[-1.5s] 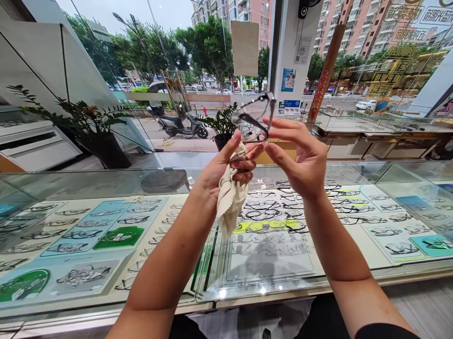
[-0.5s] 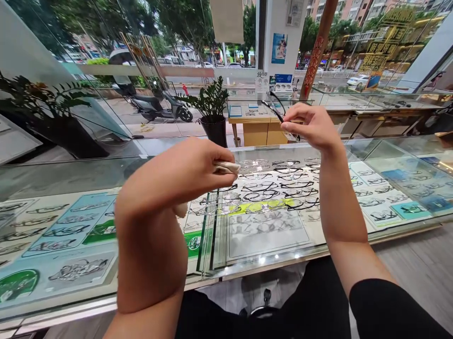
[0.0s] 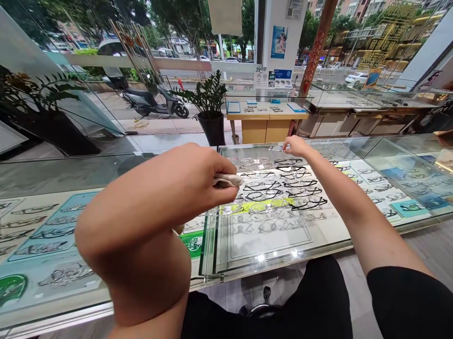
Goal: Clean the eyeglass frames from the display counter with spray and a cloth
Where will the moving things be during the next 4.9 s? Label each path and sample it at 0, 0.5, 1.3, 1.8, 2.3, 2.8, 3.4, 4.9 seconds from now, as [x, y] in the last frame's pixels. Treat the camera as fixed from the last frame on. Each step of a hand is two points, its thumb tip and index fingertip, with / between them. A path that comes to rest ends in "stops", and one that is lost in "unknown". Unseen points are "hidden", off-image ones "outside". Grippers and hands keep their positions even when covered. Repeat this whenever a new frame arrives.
beige cleaning cloth: [228, 180] [235, 180] [263, 193] [267, 204] [251, 193] [247, 192] [248, 190] [248, 184]
clear-framed eyeglasses: hidden hidden hidden [276, 205] [272, 172] [258, 167] [262, 163] [266, 164]
left hand: [236, 190]/[208, 195] [240, 193]/[222, 199] [269, 199]/[262, 201] [273, 206]/[266, 208] [267, 177]/[263, 181] [259, 167]/[255, 171] [267, 176]/[260, 166] [265, 174]/[257, 165]
right hand: [284, 151]/[283, 151] [287, 156]/[285, 157] [279, 170]/[281, 170] [280, 167]/[284, 170] [286, 162]/[289, 163] [264, 180]/[263, 180] [274, 167]/[274, 170] [277, 175]/[270, 163]

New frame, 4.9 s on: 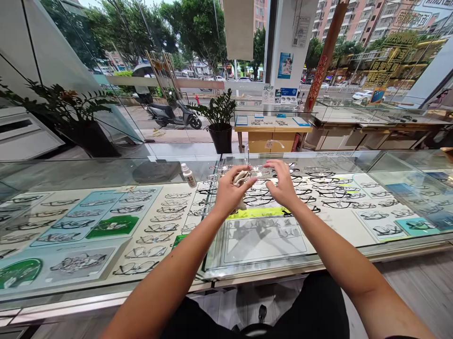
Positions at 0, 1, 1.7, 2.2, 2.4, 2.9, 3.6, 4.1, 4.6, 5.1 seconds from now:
beige cleaning cloth: [241, 186] hidden [209, 189] [219, 195] [225, 199] [233, 203] [231, 209] [233, 209] [234, 216] [203, 193]
clear-framed eyeglasses: [259, 169] [265, 169] [265, 170] [270, 166] [269, 165] [270, 166] [267, 164] [260, 173] [266, 167] [270, 165]
small white spray bottle: [188, 175] hidden [187, 172] [212, 169] [228, 168] [229, 169] [222, 175] [238, 185] [249, 191] [192, 155]
right hand: [270, 181]/[263, 169] [263, 173]/[259, 175] [262, 174]/[259, 176] [266, 171]/[263, 173] [267, 170]/[263, 172] [268, 170]/[263, 173] [264, 175]/[258, 179] [255, 187]/[251, 194] [262, 176]/[257, 183] [268, 172]/[262, 176]

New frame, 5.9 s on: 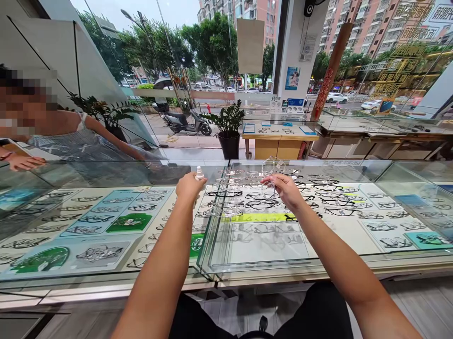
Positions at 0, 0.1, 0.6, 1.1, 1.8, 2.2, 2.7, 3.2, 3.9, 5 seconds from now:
beige cleaning cloth: [206, 187] [205, 187] [202, 184] [208, 176] [252, 202] [254, 207] [258, 203] stops
left hand: [206, 180]/[200, 178] [207, 180]/[200, 178] [199, 162]/[189, 173] [211, 171]/[189, 154] [260, 177]/[255, 178] [263, 180]/[257, 183] [261, 178]/[255, 182] [261, 178]/[258, 183] [261, 179]/[259, 183] [263, 182]/[257, 181]

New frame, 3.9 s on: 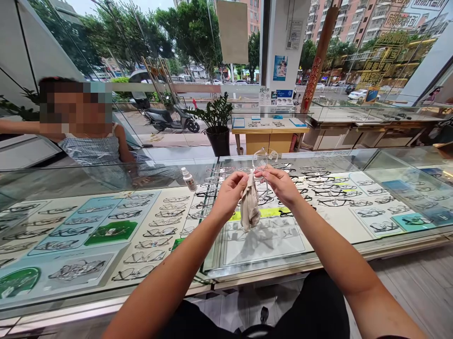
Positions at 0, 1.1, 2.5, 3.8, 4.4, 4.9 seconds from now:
beige cleaning cloth: [249, 204] [251, 202] [249, 208] [250, 210] [248, 206] [245, 196]
clear-framed eyeglasses: [263, 163] [259, 165] [256, 165] [258, 168] [257, 168] [254, 173]
left hand: [251, 176]/[249, 181] [253, 180]/[247, 179] [256, 182]/[259, 185] [256, 182]/[258, 188] [255, 181]/[258, 185] [241, 171]/[244, 185]
right hand: [262, 173]/[255, 176] [257, 176]/[252, 179] [258, 178]/[250, 178] [259, 179]/[256, 178] [257, 181]/[255, 179] [258, 186]/[260, 188]

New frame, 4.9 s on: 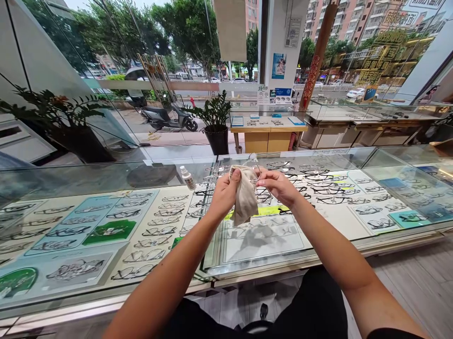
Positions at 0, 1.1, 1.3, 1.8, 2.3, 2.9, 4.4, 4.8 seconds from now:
beige cleaning cloth: [244, 194] [248, 203] [250, 201] [248, 203] [246, 197] [243, 199] [156, 128] [160, 130]
clear-framed eyeglasses: [253, 171] [253, 182] [255, 176] [254, 182] [253, 182] [252, 197] [227, 95] [224, 93]
left hand: [241, 169]/[244, 183] [251, 177]/[243, 187] [252, 177]/[250, 179] [248, 174]/[242, 187] [254, 181]/[244, 183] [246, 175]/[238, 187] [215, 117]/[155, 53] [218, 116]/[170, 72]
right hand: [258, 184]/[259, 186] [253, 191]/[257, 195] [257, 184]/[261, 187] [253, 190]/[253, 194] [251, 191]/[250, 194] [248, 195]/[244, 198] [254, 141]/[287, 69] [251, 127]/[276, 80]

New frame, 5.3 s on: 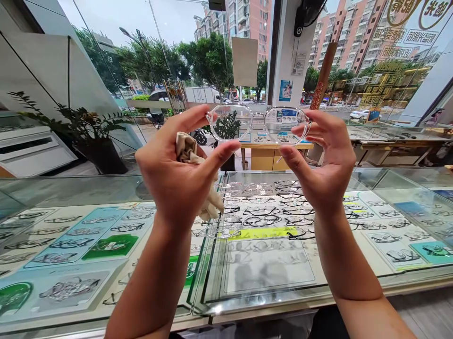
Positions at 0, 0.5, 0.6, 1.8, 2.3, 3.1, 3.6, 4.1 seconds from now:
beige cleaning cloth: [197, 169] [200, 175] [199, 175] [202, 173] [205, 173] [204, 180] [208, 183] [211, 183]
left hand: [241, 146]/[210, 108] [238, 146]/[213, 115] [237, 148]/[213, 115] [236, 143]/[220, 121] [240, 144]/[225, 122] [236, 144]/[224, 122] [240, 144]/[228, 128] [244, 145]/[230, 123]
right hand: [282, 148]/[301, 115] [280, 148]/[295, 116] [281, 147]/[296, 116] [282, 148]/[292, 123] [281, 149]/[290, 127] [280, 150]/[289, 126] [279, 149]/[293, 125] [277, 149]/[289, 124]

